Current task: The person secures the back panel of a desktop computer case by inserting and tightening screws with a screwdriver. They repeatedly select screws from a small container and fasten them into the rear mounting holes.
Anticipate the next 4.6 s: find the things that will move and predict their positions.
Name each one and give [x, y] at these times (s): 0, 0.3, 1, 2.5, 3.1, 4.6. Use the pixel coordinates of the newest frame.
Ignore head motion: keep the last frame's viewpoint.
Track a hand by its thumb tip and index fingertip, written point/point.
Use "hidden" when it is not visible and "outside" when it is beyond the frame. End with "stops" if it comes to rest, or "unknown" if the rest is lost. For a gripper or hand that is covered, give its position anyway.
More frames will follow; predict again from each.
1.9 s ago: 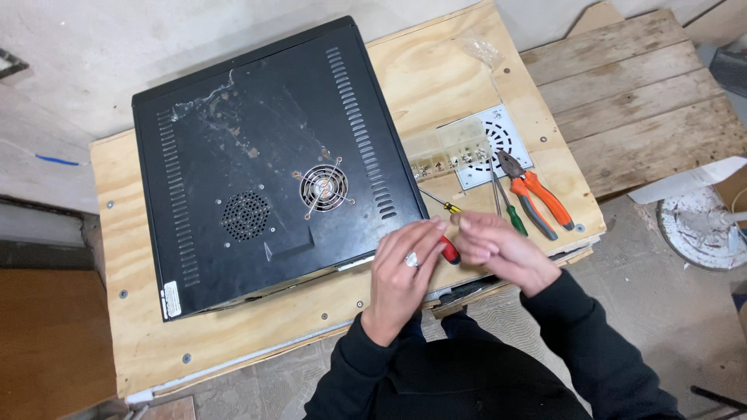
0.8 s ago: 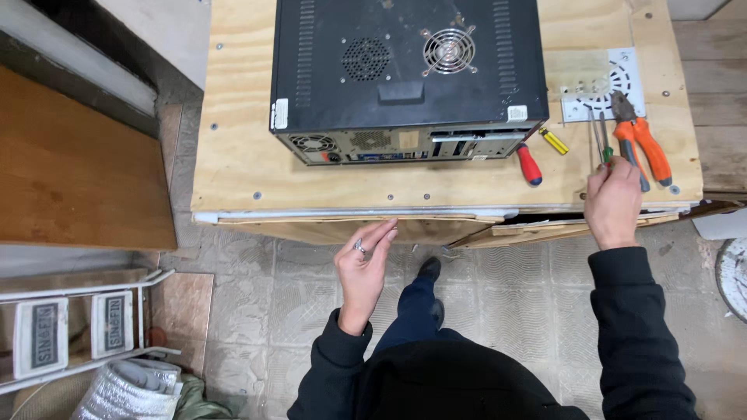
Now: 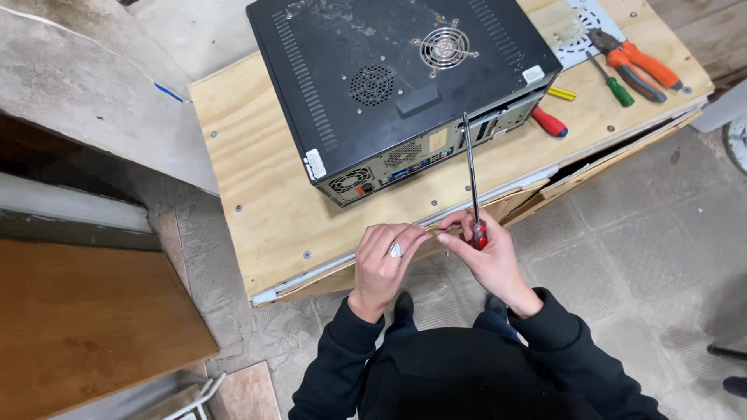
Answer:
long screwdriver with translucent red handle: [474, 189] [425, 188] [410, 243] [399, 219] [395, 218] [387, 216]
small metal screw: hidden [393, 229] [356, 205] [368, 171] stops
left hand: [425, 235]/[424, 231] [389, 229]/[389, 226] [352, 204]/[351, 200] [354, 172]/[364, 162] [357, 166]/[355, 149] [357, 166]/[358, 154]
right hand: [440, 239]/[469, 242] [399, 233]/[425, 242] [452, 272]/[454, 252] [428, 245]/[425, 236] [425, 244]/[422, 236] [429, 235]/[415, 255]

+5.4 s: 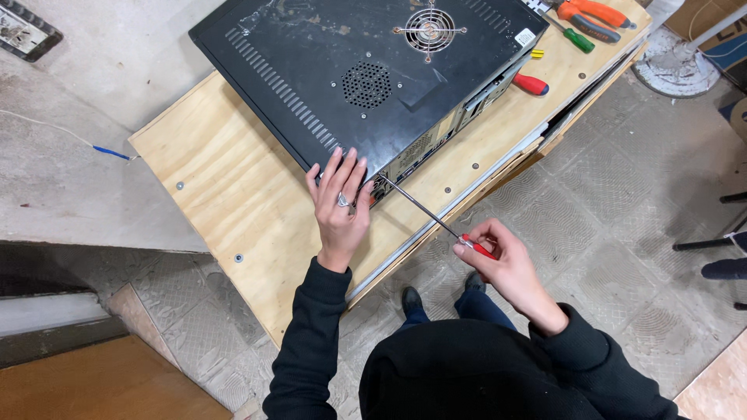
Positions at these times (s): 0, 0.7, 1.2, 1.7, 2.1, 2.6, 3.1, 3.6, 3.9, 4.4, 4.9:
left hand: [371, 179]/[367, 162] [371, 182]/[374, 170] [372, 178]/[374, 168] [373, 178]/[375, 170] [373, 178]/[374, 170] [367, 183]/[343, 163] [361, 192]/[348, 175] [357, 195]/[345, 174] [352, 199]/[331, 175] [352, 206]/[338, 182] [357, 198]/[349, 184]
right hand: [455, 251]/[468, 243] [462, 245]/[467, 237] [458, 248]/[467, 240] [461, 232]/[455, 249] [466, 236]/[462, 251] [459, 246]/[467, 237] [452, 250]/[455, 255] [459, 234]/[452, 261] [451, 254]/[465, 248] [456, 233]/[451, 264] [455, 249]/[460, 243]

